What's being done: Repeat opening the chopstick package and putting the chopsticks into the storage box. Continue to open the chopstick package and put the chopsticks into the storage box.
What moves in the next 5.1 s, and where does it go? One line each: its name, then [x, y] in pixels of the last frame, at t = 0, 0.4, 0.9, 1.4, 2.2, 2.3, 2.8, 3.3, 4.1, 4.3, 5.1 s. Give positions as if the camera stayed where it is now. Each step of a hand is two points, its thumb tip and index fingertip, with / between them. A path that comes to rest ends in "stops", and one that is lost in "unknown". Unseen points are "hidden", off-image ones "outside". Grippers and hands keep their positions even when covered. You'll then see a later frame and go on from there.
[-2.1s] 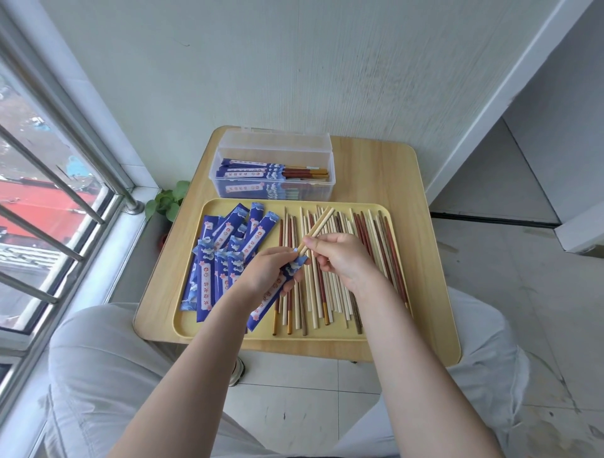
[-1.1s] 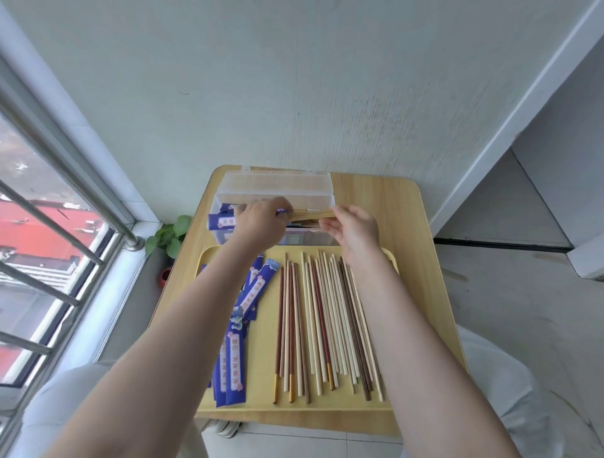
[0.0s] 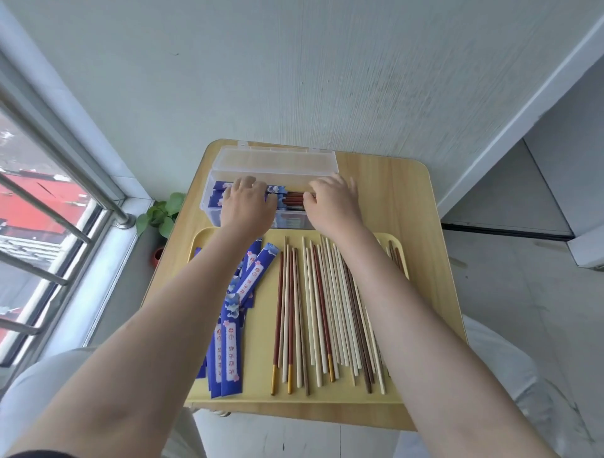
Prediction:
blue paper chopstick sleeve: hidden [254, 264] [265, 221] [283, 261] [262, 337] [256, 332] [253, 333] [259, 334] [268, 328] [273, 331] [249, 358]
red gold-tipped chopstick: [291, 321] [291, 321] [291, 321] [291, 321] [291, 321] [291, 321] [290, 321] [298, 320] [368, 263] [357, 265] [237, 289]
left hand: [269, 191]/[264, 192] [256, 267]/[253, 257] [268, 228]/[256, 209] [276, 271]/[274, 257] [274, 313]/[275, 317] [269, 312]/[270, 315] [261, 306]/[264, 312] [278, 314]/[275, 309] [293, 323]/[280, 331] [300, 331]/[286, 339] [255, 288]/[260, 317]
right hand: [310, 189]/[312, 192] [293, 248]/[287, 252] [305, 260]/[294, 256] [293, 284]/[284, 289] [295, 324]/[293, 327] [292, 325]/[296, 325] [304, 330]/[299, 322] [303, 331]/[294, 301] [375, 251]/[356, 269] [357, 256]/[344, 273] [280, 315]/[285, 310]

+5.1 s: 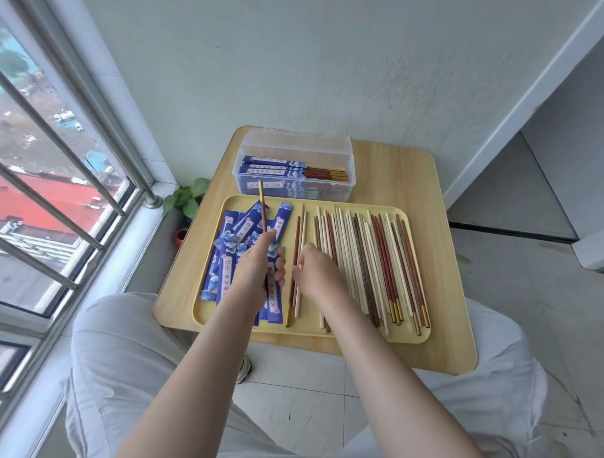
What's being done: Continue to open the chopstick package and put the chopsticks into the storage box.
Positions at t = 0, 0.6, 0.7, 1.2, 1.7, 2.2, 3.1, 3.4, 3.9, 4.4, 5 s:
blue paper chopstick sleeve: [273, 288] [274, 294] [276, 296] [273, 302] [285, 303] [287, 300] [289, 289] [292, 219] [284, 164] [274, 169] [272, 166]
red gold-tipped chopstick: [265, 231] [266, 237] [268, 237] [282, 247] [314, 249] [319, 248] [317, 240] [317, 203] [325, 162] [308, 168] [306, 167]
red gold-tipped chopstick: [293, 270] [299, 267] [302, 266] [337, 214] [372, 205] [365, 203] [322, 238] [320, 204] [325, 163] [308, 170] [306, 170]
left hand: [280, 232]/[284, 254] [271, 233]/[288, 247] [272, 236]/[287, 246] [284, 248]/[296, 255] [308, 246]/[323, 269] [317, 246]/[324, 270] [334, 252]/[325, 257] [321, 215]/[309, 207] [290, 180]/[275, 147] [288, 191]/[278, 163] [285, 186]/[277, 171]
right hand: [298, 263]/[302, 261] [305, 275]/[306, 272] [307, 275]/[305, 273] [331, 219]/[325, 212] [381, 187]/[367, 203] [371, 189]/[359, 205] [342, 204]/[335, 193] [352, 183]/[349, 177] [366, 164]/[367, 160] [340, 166]/[340, 170] [332, 171]/[327, 175]

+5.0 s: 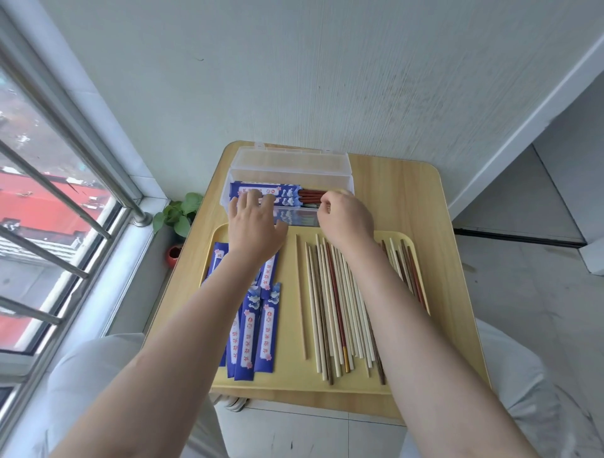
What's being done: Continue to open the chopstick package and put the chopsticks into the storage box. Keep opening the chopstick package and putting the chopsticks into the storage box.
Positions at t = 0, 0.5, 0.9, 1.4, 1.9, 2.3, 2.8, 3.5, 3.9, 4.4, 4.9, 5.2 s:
blue paper chopstick sleeve: [267, 329] [267, 329] [282, 328] [288, 313] [278, 328] [288, 302] [289, 299] [281, 333] [273, 325] [281, 335] [295, 345] [296, 351]
light wooden chopstick: [301, 297] [301, 297] [301, 297] [301, 297] [301, 297] [301, 297] [301, 297] [311, 320] [356, 278] [384, 260] [344, 283] [340, 310]
left hand: [280, 217]/[270, 199] [262, 277]/[260, 280] [266, 293]/[270, 294] [285, 284]/[282, 302] [287, 295]/[292, 303] [308, 302]/[293, 309] [295, 303]/[288, 309] [312, 308]/[305, 315] [308, 295]/[297, 302] [310, 319]/[318, 319] [348, 320]/[329, 328] [347, 307]/[340, 334]
right hand: [331, 201]/[326, 204] [267, 309]/[280, 298] [285, 311]/[295, 304] [282, 304]/[282, 311] [334, 301]/[332, 310] [323, 309]/[320, 311] [327, 302]/[324, 305] [325, 295]/[304, 275] [354, 258]/[344, 249] [368, 255]/[358, 264] [328, 277]/[321, 282] [369, 255]/[344, 272]

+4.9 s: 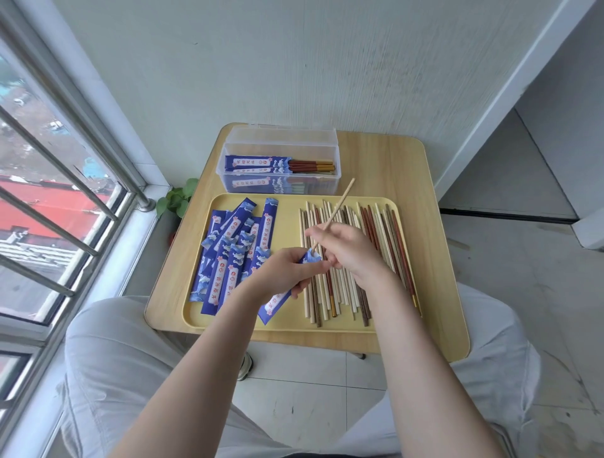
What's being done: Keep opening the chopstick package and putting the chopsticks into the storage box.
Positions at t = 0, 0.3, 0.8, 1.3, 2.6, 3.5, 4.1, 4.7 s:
blue paper chopstick sleeve: [285, 291] [287, 296] [288, 295] [279, 295] [280, 290] [277, 221] [260, 160] [258, 159]
light wooden chopstick: [326, 228] [323, 253] [306, 241] [294, 244] [304, 242] [305, 192] [298, 157] [292, 161]
light wooden chopstick: hidden hidden hidden [342, 268] [316, 223] [308, 199] [298, 166] [293, 167]
left hand: [331, 264]/[315, 274] [330, 253]/[325, 279] [311, 241]/[317, 260] [297, 244]/[304, 260] [303, 238]/[307, 271] [303, 189]/[298, 215] [290, 155]/[285, 162] [270, 163]/[269, 158]
right hand: [312, 225]/[307, 233] [349, 206]/[327, 223] [355, 257]/[348, 260] [350, 263]/[344, 263] [308, 232]/[311, 245] [341, 168]/[329, 172] [336, 162]/[332, 162] [308, 175]/[307, 177]

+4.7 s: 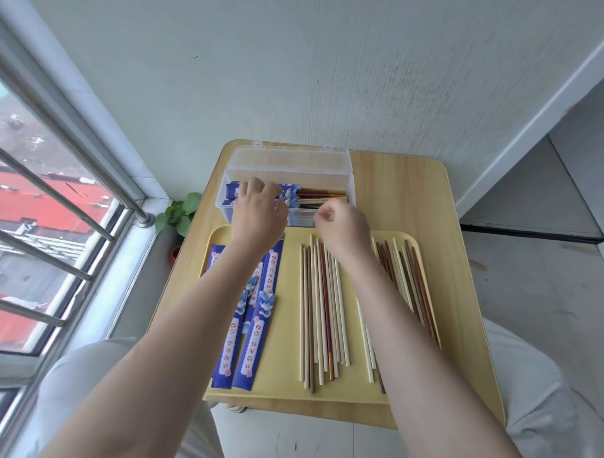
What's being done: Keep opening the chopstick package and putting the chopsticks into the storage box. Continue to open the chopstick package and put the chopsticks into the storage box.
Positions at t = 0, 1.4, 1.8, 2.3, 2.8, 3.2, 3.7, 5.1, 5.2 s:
blue paper chopstick sleeve: [254, 341] [273, 335] [275, 349] [272, 347] [271, 343] [269, 350] [286, 335] [297, 367] [293, 377]
dark brown chopstick: [310, 319] [310, 319] [310, 319] [296, 320] [332, 287] [386, 281] [373, 272] [334, 297] [329, 299]
left hand: [277, 197]/[275, 189] [298, 303]/[286, 308] [294, 311]/[289, 320] [286, 314]/[284, 322] [289, 308]/[287, 314] [298, 316]/[290, 322] [315, 327]/[299, 336] [325, 310]/[326, 323] [327, 309]/[331, 323]
right hand: [320, 213]/[318, 213] [315, 298]/[313, 302] [313, 312]/[316, 308] [300, 322]/[305, 332] [333, 285]/[329, 266] [360, 268]/[360, 263] [383, 259]/[368, 267] [340, 280]/[329, 287] [332, 287]/[322, 294]

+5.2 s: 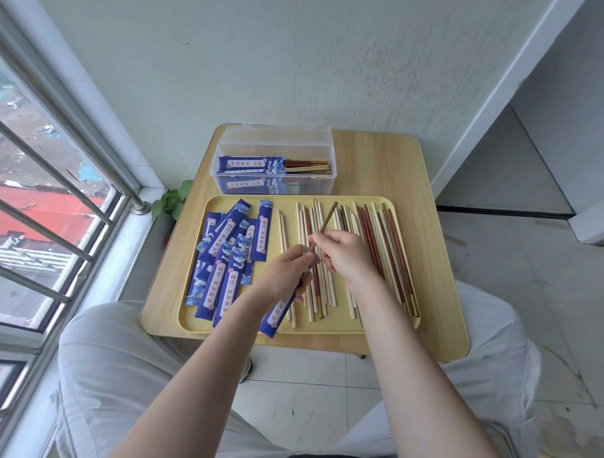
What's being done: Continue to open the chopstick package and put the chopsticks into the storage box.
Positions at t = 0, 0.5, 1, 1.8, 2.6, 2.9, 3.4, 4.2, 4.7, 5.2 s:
dark brown chopstick: [313, 246] [281, 244] [287, 243] [311, 242] [309, 246] [308, 241] [315, 244] [303, 239] [314, 244] [316, 245]
dark brown chopstick: hidden hidden hidden [354, 274] [353, 272] [366, 213] [362, 203] [370, 195] [362, 198] [325, 237]
red gold-tipped chopstick: hidden hidden hidden [358, 274] [367, 268] [371, 276] stops
bunch of mixed chopsticks: [382, 258] [378, 259] [369, 260] [329, 265] stops
left hand: [312, 254]/[316, 265] [285, 243]/[296, 255] [291, 244]/[299, 255] [312, 246]/[323, 254] [308, 250]/[321, 257] [308, 246]/[320, 255] [310, 249]/[323, 262] [297, 246]/[309, 260] [309, 251]/[317, 268] [314, 249]/[319, 267]
right hand: [316, 235]/[307, 242] [364, 246]/[387, 235] [367, 246]/[397, 243] [353, 250]/[348, 251] [350, 262]/[355, 260] [362, 212]/[361, 211] [357, 207]/[355, 205] [365, 196]/[355, 206] [356, 202]/[347, 213] [338, 216]/[332, 231]

